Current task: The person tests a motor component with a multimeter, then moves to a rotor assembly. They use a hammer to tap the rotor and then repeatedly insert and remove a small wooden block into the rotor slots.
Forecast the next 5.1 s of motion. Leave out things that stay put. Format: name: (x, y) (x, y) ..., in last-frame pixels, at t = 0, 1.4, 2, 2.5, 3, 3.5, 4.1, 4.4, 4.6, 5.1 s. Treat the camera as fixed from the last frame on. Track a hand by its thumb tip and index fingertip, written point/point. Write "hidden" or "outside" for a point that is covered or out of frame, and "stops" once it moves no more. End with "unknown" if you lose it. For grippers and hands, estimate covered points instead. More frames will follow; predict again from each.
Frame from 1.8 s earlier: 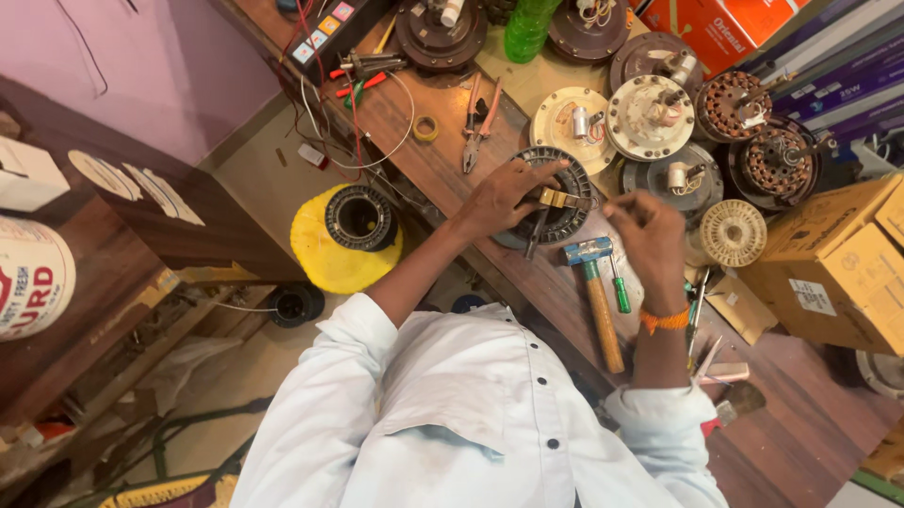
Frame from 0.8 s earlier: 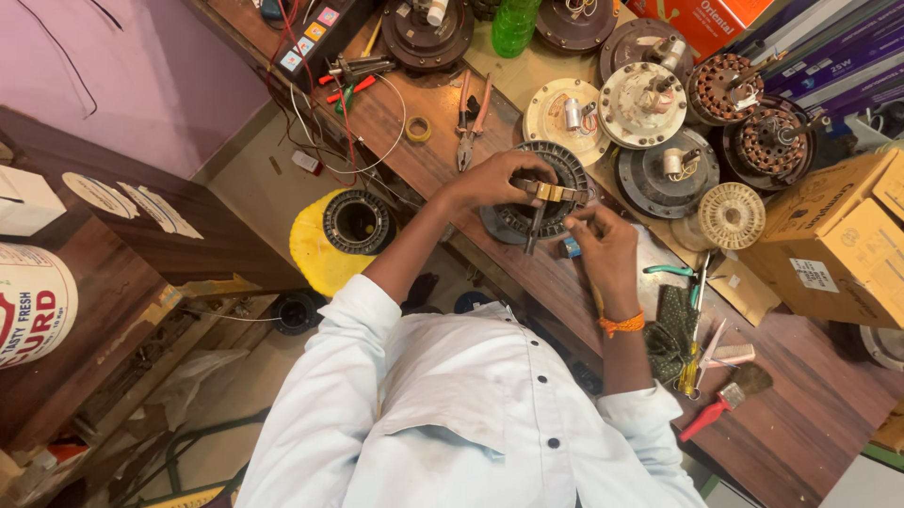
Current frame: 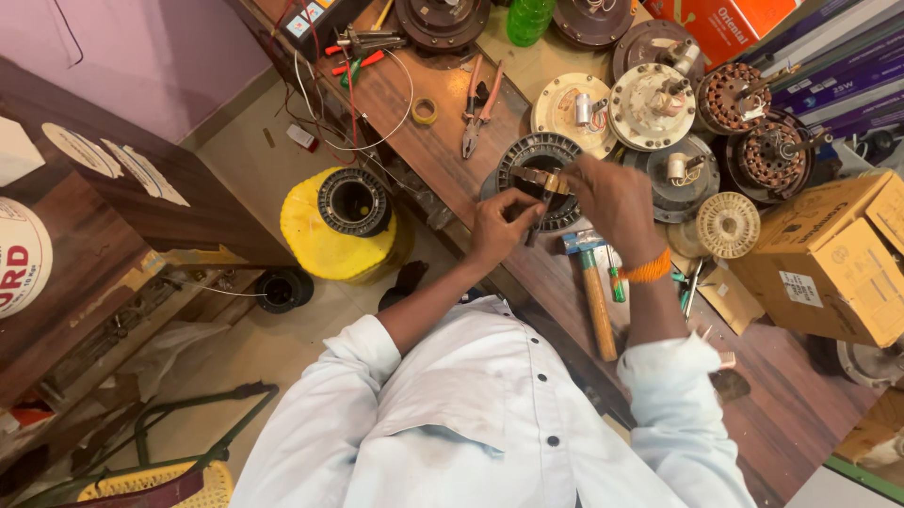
left hand: (541, 208)/(535, 205) (542, 232)/(552, 219) (546, 192)/(533, 190) (546, 197)/(567, 145) (541, 203)/(554, 173) (543, 211)/(540, 206) (545, 203)/(547, 162) (546, 199)/(563, 131) (544, 196)/(578, 144) (547, 232)/(550, 222)
right hand: (566, 179)/(570, 177) (552, 237)/(553, 230) (568, 159)/(573, 154) (605, 186)/(607, 184) (545, 233)/(547, 229) (568, 181)/(575, 178) (593, 163)/(598, 163) (603, 190)/(603, 191) (572, 214)/(574, 213) (557, 236)/(559, 232)

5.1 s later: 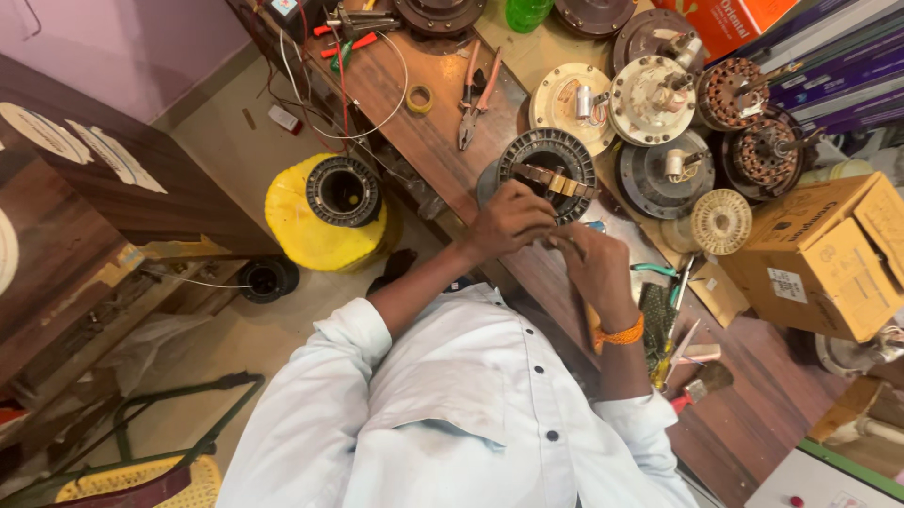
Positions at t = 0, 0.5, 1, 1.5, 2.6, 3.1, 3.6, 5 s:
left hand: (548, 230)/(551, 221) (547, 198)/(542, 196) (554, 197)/(575, 136) (549, 195)/(573, 173) (548, 192)/(575, 172) (532, 212)/(555, 200) (539, 199)/(537, 195) (541, 188)/(561, 136)
right hand: (558, 235)/(560, 231) (570, 155)/(576, 151) (609, 167)/(611, 168) (573, 204)/(577, 205) (556, 220)/(554, 213) (553, 247)/(550, 242) (576, 164)/(575, 162) (564, 226)/(562, 220)

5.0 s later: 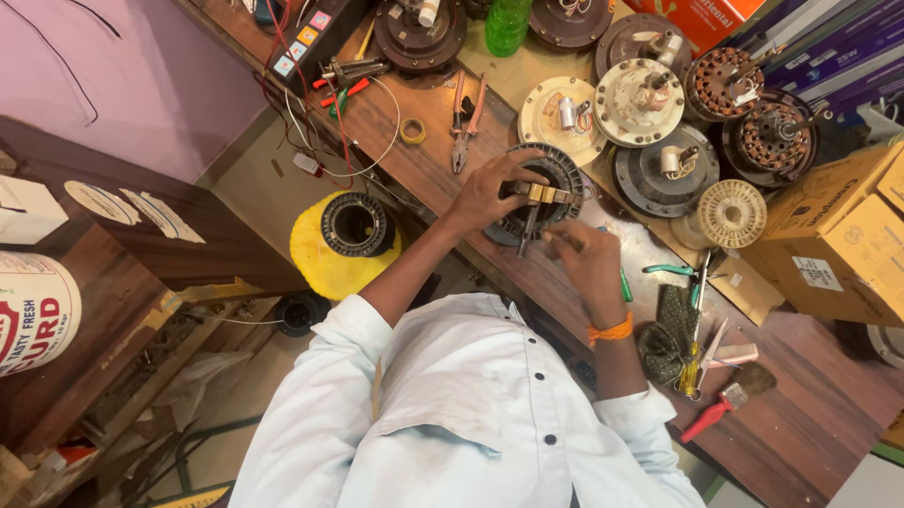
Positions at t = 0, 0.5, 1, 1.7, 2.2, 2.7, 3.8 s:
left hand: (528, 201)/(538, 149) (518, 239)/(535, 232) (526, 216)/(521, 216) (533, 208)/(542, 152) (527, 201)/(541, 155) (527, 201)/(555, 163) (534, 213)/(534, 211)
right hand: (554, 236)/(551, 230) (547, 253)/(545, 254) (552, 170)/(549, 165) (598, 172)/(596, 170) (557, 227)/(556, 220) (564, 219)/(564, 217) (555, 190)/(550, 187)

